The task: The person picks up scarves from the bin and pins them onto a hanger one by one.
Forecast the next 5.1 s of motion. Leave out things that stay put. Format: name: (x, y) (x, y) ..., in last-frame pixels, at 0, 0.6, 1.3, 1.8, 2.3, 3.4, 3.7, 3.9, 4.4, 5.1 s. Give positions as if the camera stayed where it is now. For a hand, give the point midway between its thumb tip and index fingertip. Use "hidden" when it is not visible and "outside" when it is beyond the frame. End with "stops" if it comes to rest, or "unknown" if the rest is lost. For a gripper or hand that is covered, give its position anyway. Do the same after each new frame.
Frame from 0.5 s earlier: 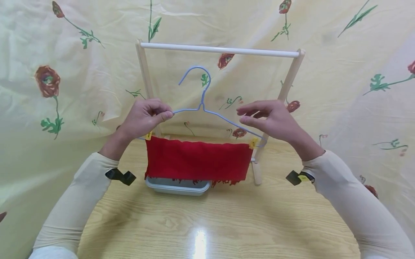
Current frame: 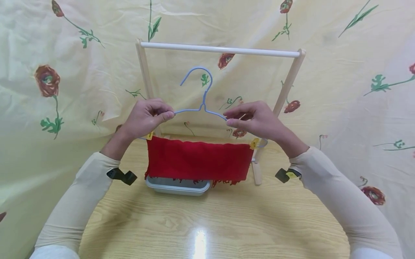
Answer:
blue wire hanger with red scarf pinned by yellow clothespins: (201, 147) (202, 147) (204, 147) (209, 146) (218, 143) (237, 130) (241, 127) (242, 123) (240, 112) (230, 112)
left hand: (180, 116) (181, 117) (184, 119) (181, 114) (156, 102) (164, 112) stops
right hand: (233, 120) (233, 123) (234, 124) (237, 120) (248, 115) (270, 101) (274, 96) (276, 89) (270, 78) (256, 82)

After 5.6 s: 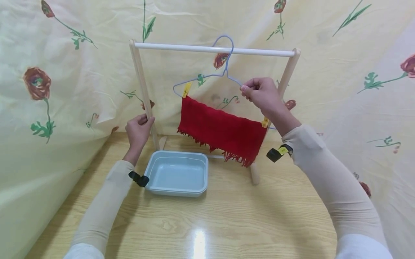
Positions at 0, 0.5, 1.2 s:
right hand: (248, 88) (245, 94) (241, 96)

